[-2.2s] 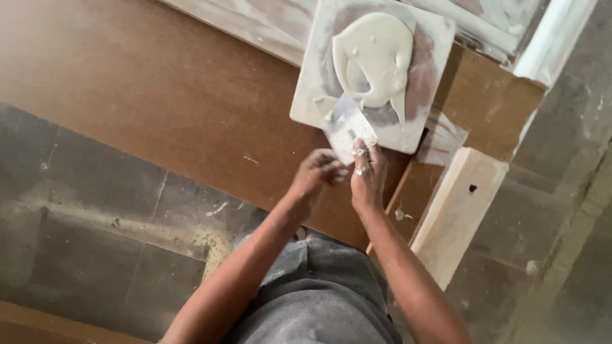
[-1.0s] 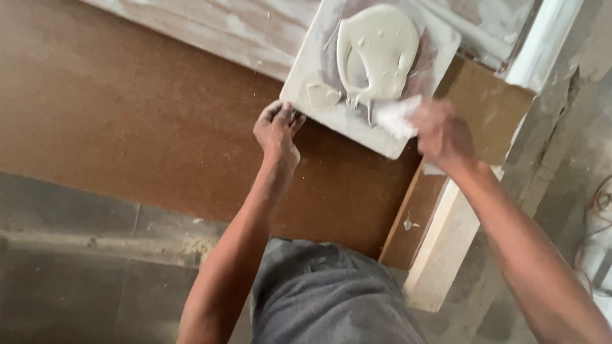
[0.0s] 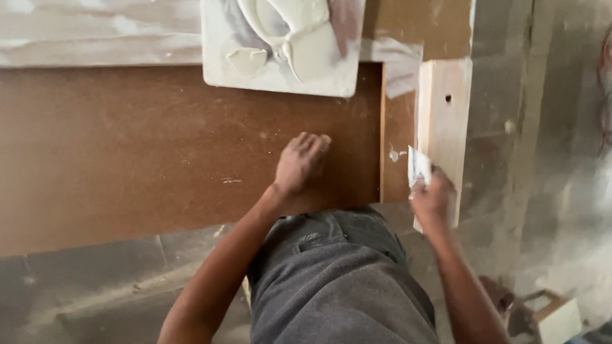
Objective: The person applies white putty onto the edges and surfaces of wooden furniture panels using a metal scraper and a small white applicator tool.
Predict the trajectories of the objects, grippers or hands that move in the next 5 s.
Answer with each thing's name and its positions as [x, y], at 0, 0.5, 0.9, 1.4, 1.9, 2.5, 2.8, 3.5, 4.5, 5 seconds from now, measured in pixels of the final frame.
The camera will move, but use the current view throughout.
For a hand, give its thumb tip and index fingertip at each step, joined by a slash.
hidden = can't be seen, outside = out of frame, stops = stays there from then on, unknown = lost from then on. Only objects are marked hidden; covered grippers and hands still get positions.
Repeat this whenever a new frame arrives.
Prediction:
flat metal scraper: [419, 167] [400, 178] [399, 182] [407, 189] [405, 194] [413, 198] [374, 210] [413, 196] [404, 140] [416, 155]
left hand: [316, 149]/[323, 134] [331, 160]/[338, 153] [334, 165]/[341, 155] [329, 195]/[350, 182] [325, 189]/[348, 181] [321, 191]/[348, 179] [329, 186]/[350, 178] [346, 151]/[364, 144] [343, 140]/[368, 127] [342, 134]/[368, 124]
right hand: [418, 174]/[422, 167] [407, 201]/[417, 194] [389, 204]/[394, 195] [400, 206]/[413, 192] [402, 212]/[410, 199] [410, 210]/[416, 203] [371, 222]/[376, 213] [405, 210]/[410, 197] [389, 152]/[400, 144] [414, 165]/[420, 162]

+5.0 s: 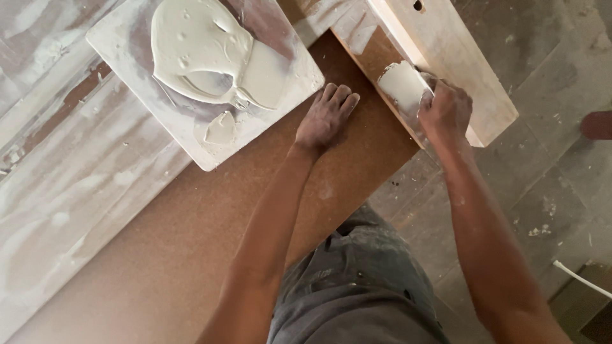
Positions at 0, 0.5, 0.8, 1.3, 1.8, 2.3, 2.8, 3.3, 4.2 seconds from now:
flat metal scraper: [421, 84] [410, 71] [367, 123] [379, 69] [401, 101] [448, 139] [430, 141] [401, 179] [431, 142]
right hand: [426, 94]/[429, 87] [416, 83]/[417, 72] [381, 134]/[378, 111] [378, 81]/[379, 62] [428, 98]/[404, 92] [462, 148]/[456, 134] [422, 156]/[425, 132] [406, 190]/[405, 173] [431, 149]/[439, 146]

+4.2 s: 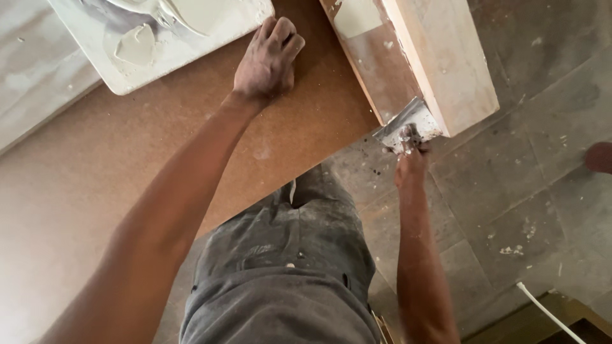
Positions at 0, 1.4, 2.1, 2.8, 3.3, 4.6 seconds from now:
flat metal scraper: [407, 127] [383, 22] outside outside outside outside
left hand: [282, 54]/[296, 45] [288, 62]/[299, 34] [268, 79]/[283, 52] [267, 73]/[279, 55] [265, 70]/[277, 53] [240, 81]/[239, 57]
right hand: [405, 135]/[415, 134] [387, 35]/[386, 15] outside outside outside outside

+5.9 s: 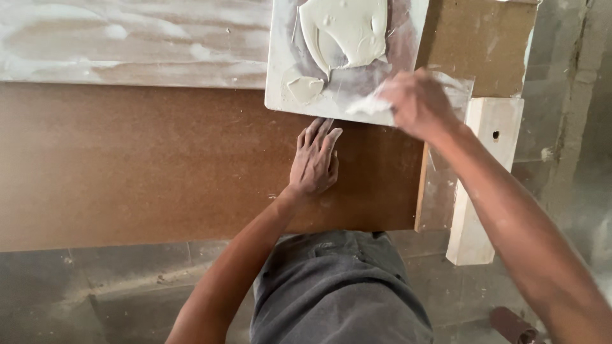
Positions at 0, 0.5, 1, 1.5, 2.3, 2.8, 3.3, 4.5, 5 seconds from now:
flat metal scraper: [373, 101] [402, 77] [375, 86] [378, 101] [433, 158] [410, 176] [418, 198] [401, 161] [381, 181]
left hand: [332, 153]/[338, 127] [330, 151]/[334, 134] [329, 152]/[329, 142] [330, 154]/[330, 141] [409, 171]/[404, 167] [405, 145]/[403, 145] [419, 164]/[415, 161] [392, 131]/[388, 130] [370, 150]/[369, 146]
right hand: [398, 97]/[375, 101] [420, 90]/[408, 85] [389, 102]/[373, 94] [392, 114]/[375, 101] [437, 180]/[434, 166] [421, 206]/[429, 190] [424, 215]/[449, 185] [452, 180]/[451, 163] [461, 124]/[466, 106]

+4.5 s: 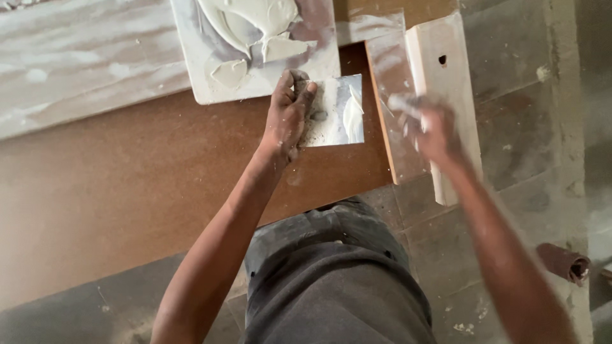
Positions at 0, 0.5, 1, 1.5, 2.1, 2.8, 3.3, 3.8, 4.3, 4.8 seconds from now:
flat metal scraper: [334, 111] [316, 136] [344, 140] [370, 164] [371, 172] [385, 154] [376, 169] [371, 180] [377, 182] [381, 174]
left hand: [314, 83]/[310, 84] [294, 108]/[293, 106] [328, 108]/[326, 108] [360, 133]/[356, 133] [364, 140]/[360, 142] [378, 119]/[374, 117] [372, 136]/[370, 135] [363, 144]/[360, 142] [370, 147]/[366, 145] [373, 146]/[370, 146]
right hand: [405, 118]/[399, 100] [408, 61]/[407, 41] [412, 127]/[422, 106] [427, 185]/[432, 165] [428, 203]/[436, 182] [404, 155]/[422, 126] [422, 203]/[425, 183] [431, 191]/[430, 171] [410, 137]/[423, 113] [432, 212]/[424, 214]

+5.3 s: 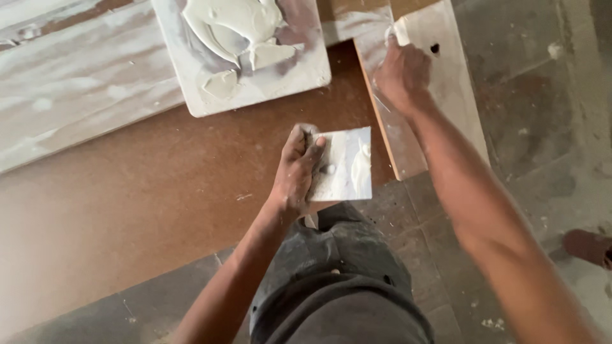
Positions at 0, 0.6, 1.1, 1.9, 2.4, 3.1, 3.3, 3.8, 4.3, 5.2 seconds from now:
flat metal scraper: [340, 164] [356, 174] [385, 189] [384, 191] [375, 187] [370, 170] [366, 176] [330, 148] [326, 118] [279, 40]
left hand: [323, 138]/[320, 139] [344, 142]/[341, 144] [380, 155]/[376, 156] [380, 160]/[377, 160] [369, 155]/[367, 155] [355, 126]/[357, 128] [361, 144]/[358, 141] [316, 122]/[313, 122] [301, 78]/[306, 82] [218, 120]/[207, 114]
right hand: [387, 59]/[391, 34] [410, 150]/[425, 115] [432, 197]/[452, 172] [418, 212]/[441, 184] [426, 213]/[457, 188] [391, 213]/[425, 170] [368, 203]/[395, 167] [353, 194]/[353, 162] [351, 141]/[354, 104] [299, 57]/[287, 43]

